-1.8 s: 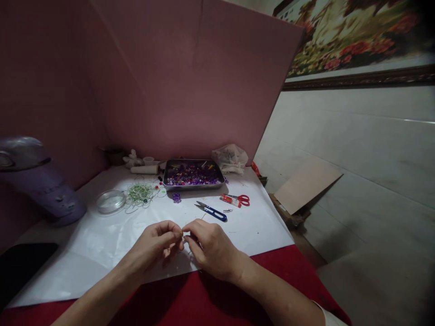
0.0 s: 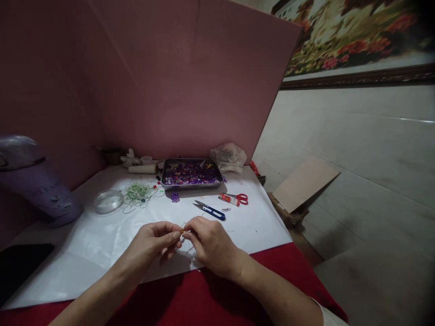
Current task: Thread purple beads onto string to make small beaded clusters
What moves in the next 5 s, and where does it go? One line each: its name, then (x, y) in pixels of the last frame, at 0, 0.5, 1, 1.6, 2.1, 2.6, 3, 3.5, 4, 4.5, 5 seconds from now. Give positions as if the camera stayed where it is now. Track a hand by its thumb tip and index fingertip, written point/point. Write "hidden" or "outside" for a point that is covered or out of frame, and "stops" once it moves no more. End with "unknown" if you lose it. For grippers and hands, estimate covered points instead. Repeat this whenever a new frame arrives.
left hand: (186, 230)/(182, 238) (187, 232)/(183, 239) (186, 232)/(182, 240) (188, 232)/(181, 242) (183, 224)/(179, 233) (181, 223)/(178, 230) (185, 226)/(181, 236) (185, 230)/(184, 235) (184, 230)/(185, 233) (185, 230)/(182, 242) (179, 230)/(176, 236)
right hand: (186, 234)/(183, 235) (191, 231)/(181, 221) (188, 233)/(183, 232) (190, 232)/(187, 234) (190, 227)/(187, 229) (188, 228)/(183, 229) (188, 230)/(182, 230) (189, 229)/(182, 232) (189, 228)/(184, 230) (188, 233)/(180, 234) (184, 239)/(182, 242)

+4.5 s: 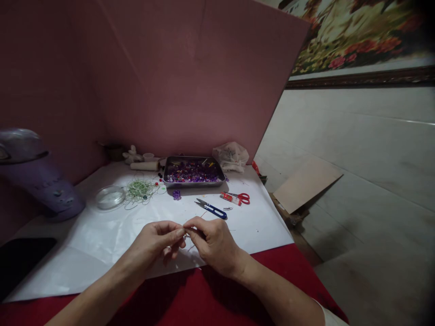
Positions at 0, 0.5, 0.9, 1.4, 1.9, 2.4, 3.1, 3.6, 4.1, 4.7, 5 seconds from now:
left hand: (188, 228)/(184, 240) (182, 228)/(178, 234) (184, 223)/(180, 233) (182, 220)/(179, 231) (187, 225)/(188, 234) (185, 232)/(184, 241) (185, 232)/(187, 235) (185, 232)/(184, 238) (189, 228)/(181, 240) (186, 225)/(186, 233) (189, 230)/(183, 240)
right hand: (190, 231)/(182, 232) (187, 237)/(185, 240) (186, 238)/(185, 242) (186, 238)/(186, 241) (191, 221)/(194, 232) stops

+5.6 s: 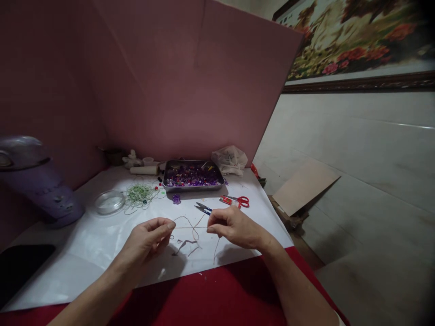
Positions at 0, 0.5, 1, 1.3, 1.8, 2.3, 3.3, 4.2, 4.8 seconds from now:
thin string with small amber beads: (179, 228) (188, 239) (182, 231) (182, 231) (181, 230) (176, 230) (173, 230) (178, 233) (186, 235)
left hand: (177, 223)/(173, 231) (189, 239)/(181, 248) (182, 231)/(181, 235) (181, 231)/(181, 235) (181, 233)/(181, 235) (177, 230)/(178, 224) (175, 222)/(168, 229) (181, 226)/(174, 234) (187, 236)/(182, 243)
right hand: (208, 230)/(210, 233) (186, 212)/(188, 213) (180, 226)/(183, 228) (183, 219)/(185, 220) (171, 217)/(169, 219) (174, 225)/(176, 228) (176, 242)/(173, 248) (184, 226)/(184, 235) (187, 221)/(186, 229)

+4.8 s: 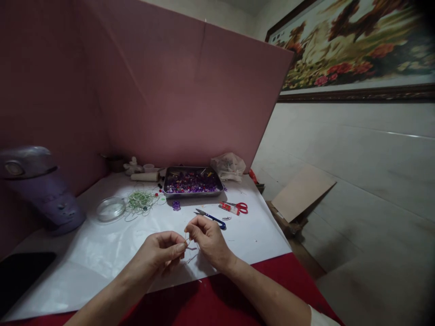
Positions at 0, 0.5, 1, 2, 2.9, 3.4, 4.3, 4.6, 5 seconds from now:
thin string with small amber beads: (187, 242) (175, 235) (174, 234) (172, 232) (177, 234) (177, 237) (178, 240) (185, 244) (187, 242)
left hand: (189, 242)/(183, 250) (176, 229)/(174, 232) (179, 230)/(174, 230) (175, 228)/(172, 227) (178, 230)/(175, 233) (179, 232)/(176, 238) (181, 235)/(178, 241) (187, 241)/(185, 247) (187, 239)/(183, 245)
right hand: (188, 227)/(187, 235) (185, 235)/(181, 243) (176, 241)/(174, 250) (175, 252)/(173, 232) (211, 219)/(195, 235) (216, 215)/(187, 228) (184, 243)/(179, 248) (188, 241)/(184, 224) (196, 238)/(184, 230)

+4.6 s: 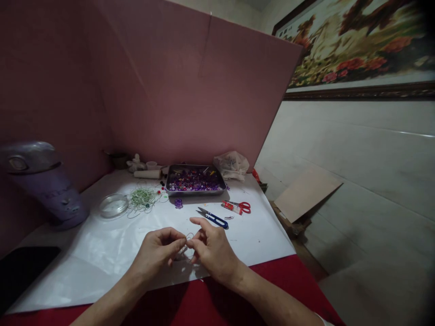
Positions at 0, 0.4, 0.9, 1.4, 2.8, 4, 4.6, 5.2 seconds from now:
thin string with small amber beads: (187, 242) (188, 240) (187, 240) (189, 243) (179, 232) (189, 240) (190, 241) (192, 245)
left hand: (189, 239)/(187, 245) (189, 237)/(185, 243) (188, 235)/(183, 242) (192, 241)/(187, 249) (181, 227)/(178, 232) (192, 238)/(187, 246) (193, 239)/(188, 249) (195, 243)/(189, 252)
right hand: (190, 239)/(186, 222) (197, 236)/(185, 228) (196, 225)/(195, 230) (217, 202)/(217, 205) (181, 267)/(180, 271) (190, 232)/(191, 240) (193, 231)/(192, 240) (196, 227)/(193, 233)

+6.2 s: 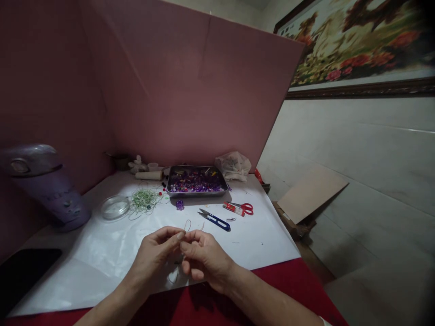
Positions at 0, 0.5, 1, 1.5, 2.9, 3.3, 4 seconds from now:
thin string with small amber beads: (186, 235) (182, 238) (180, 240) (187, 240) (191, 242) (189, 249) (190, 250)
left hand: (186, 234)/(185, 235) (183, 230)/(184, 241) (183, 229)/(182, 240) (188, 242)/(186, 236) (190, 241)/(192, 243) (189, 251)/(189, 251) (191, 253)/(189, 256)
right hand: (180, 244)/(183, 243) (182, 246)/(186, 247) (184, 245)/(186, 249) (190, 237)/(191, 245) (195, 241)/(197, 246) (193, 247)/(194, 252) (193, 241)/(195, 250)

